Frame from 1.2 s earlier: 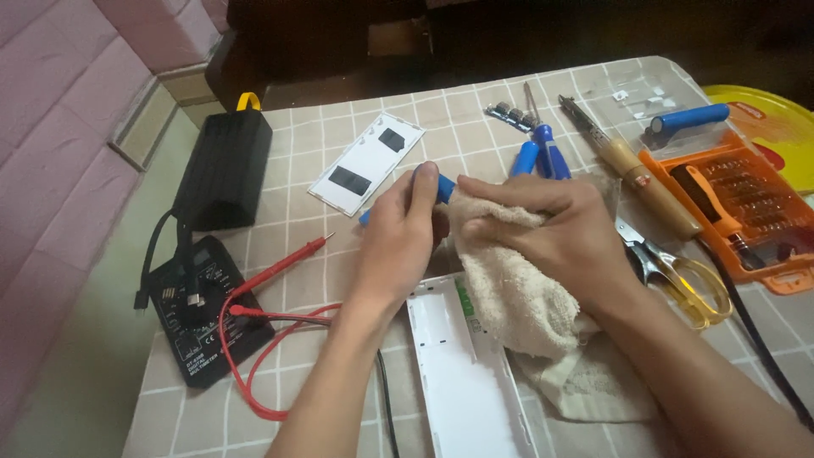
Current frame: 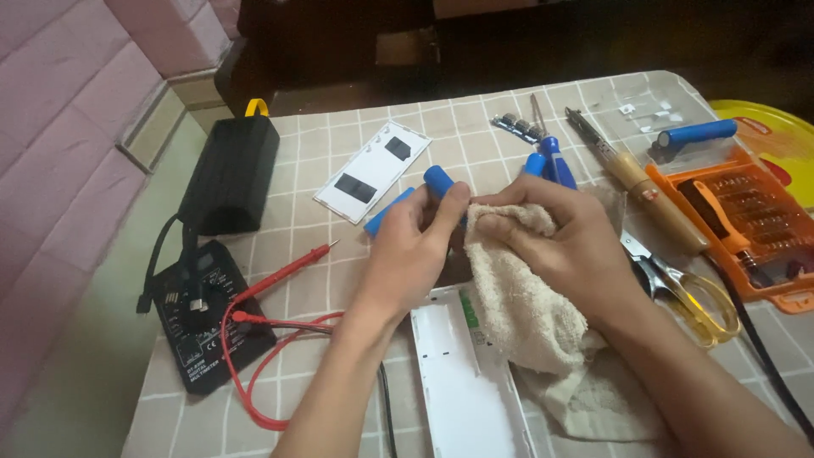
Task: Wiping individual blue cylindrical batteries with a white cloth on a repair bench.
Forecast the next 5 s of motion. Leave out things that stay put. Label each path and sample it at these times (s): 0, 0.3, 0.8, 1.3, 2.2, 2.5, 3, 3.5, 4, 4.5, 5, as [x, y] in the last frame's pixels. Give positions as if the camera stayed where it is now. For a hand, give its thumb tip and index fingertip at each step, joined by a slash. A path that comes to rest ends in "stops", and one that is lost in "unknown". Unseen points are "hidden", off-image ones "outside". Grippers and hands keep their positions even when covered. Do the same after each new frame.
blue cylindrical battery: [446, 191] [452, 189] [450, 192] [459, 187] [466, 199] [460, 195] [459, 190] [464, 189] [457, 201] [454, 196] [451, 196]
left hand: [465, 187]/[456, 225] [462, 183]/[454, 225] [461, 187]/[462, 223] [474, 197]/[473, 214] [467, 187]/[451, 243] [464, 183]/[448, 235] [470, 189]/[468, 227] [473, 196]/[471, 231] [461, 202]/[479, 196] [465, 195]/[481, 201] [460, 191]/[465, 187]
right hand: [482, 222]/[487, 217] [473, 236]/[477, 211] [477, 232]/[479, 210] [483, 231]/[496, 214] [467, 245]/[489, 216] [479, 225]/[488, 207] [473, 235]/[484, 211] [470, 232]/[489, 215] [463, 248]/[477, 219] [466, 247]/[476, 220] [468, 234]/[477, 217]

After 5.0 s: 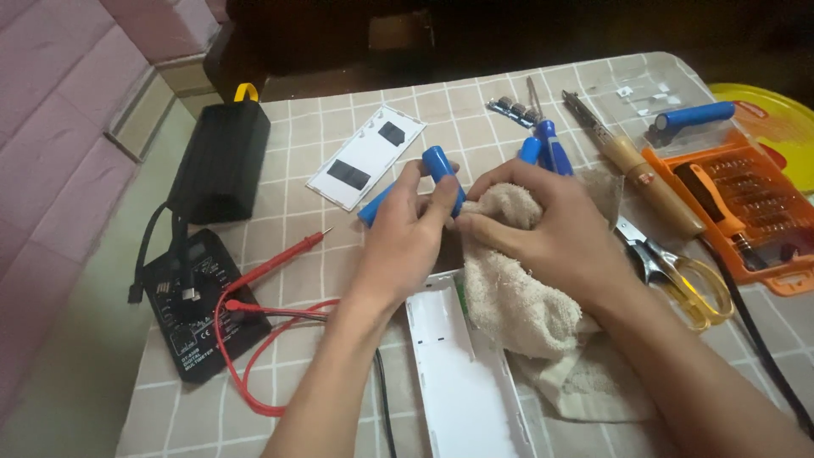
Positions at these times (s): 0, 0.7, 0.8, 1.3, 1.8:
left hand: [452, 175]/[458, 171] [447, 178]/[446, 193] [444, 177]/[440, 203] [460, 176]/[456, 184] [468, 176]/[455, 200]

